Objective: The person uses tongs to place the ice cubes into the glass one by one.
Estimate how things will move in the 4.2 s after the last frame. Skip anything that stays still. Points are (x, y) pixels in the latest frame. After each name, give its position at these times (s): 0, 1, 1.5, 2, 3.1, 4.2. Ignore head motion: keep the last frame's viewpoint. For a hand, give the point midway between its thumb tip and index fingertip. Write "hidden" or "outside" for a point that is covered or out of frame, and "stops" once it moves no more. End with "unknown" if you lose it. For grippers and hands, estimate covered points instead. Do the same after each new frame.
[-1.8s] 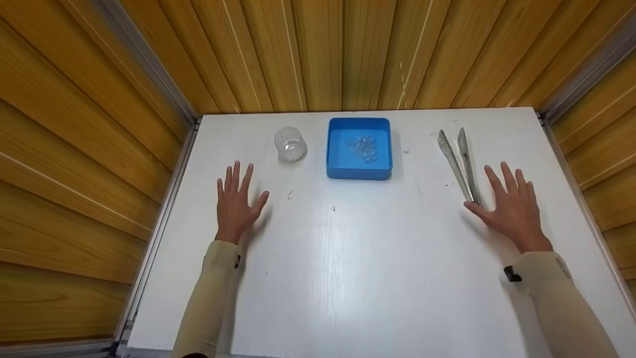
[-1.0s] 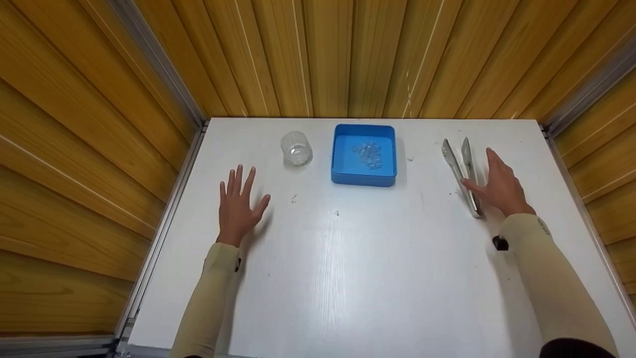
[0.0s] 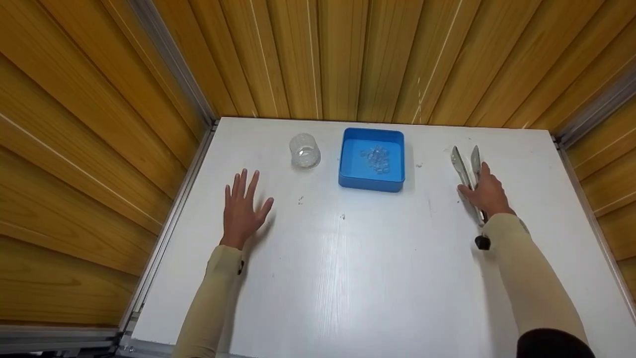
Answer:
metal tongs: (472, 182) (476, 175) (482, 175) (492, 178) (500, 192) (466, 149)
clear textured glass: (305, 150) (305, 150) (305, 150) (305, 150) (304, 151) (315, 183)
left hand: (269, 189) (279, 180) (292, 168) (301, 156) (308, 152) (321, 183)
right hand: (477, 177) (481, 178) (483, 175) (495, 179) (503, 196) (472, 158)

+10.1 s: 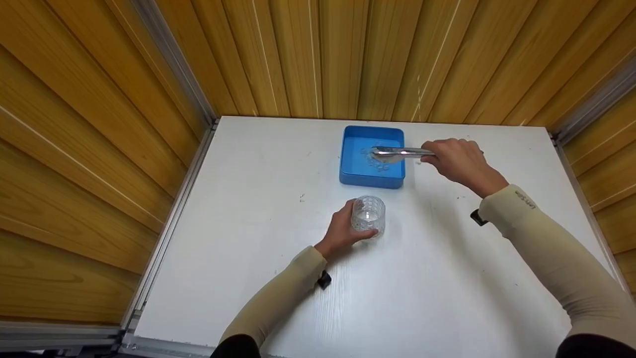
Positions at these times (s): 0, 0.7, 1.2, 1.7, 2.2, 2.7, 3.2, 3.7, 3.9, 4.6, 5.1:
metal tongs: (416, 152) (409, 178) (406, 189) (405, 191) (405, 191) (405, 192) (404, 192) (406, 193) (406, 193) (412, 165) (409, 148)
small clear ice cube: (381, 156) (374, 184) (372, 194) (371, 197) hidden hidden hidden hidden hidden hidden hidden
right hand: (427, 162) (421, 187) (418, 197) (416, 199) (417, 199) (417, 201) (415, 202) (416, 203) (417, 202) (423, 176) (420, 159)

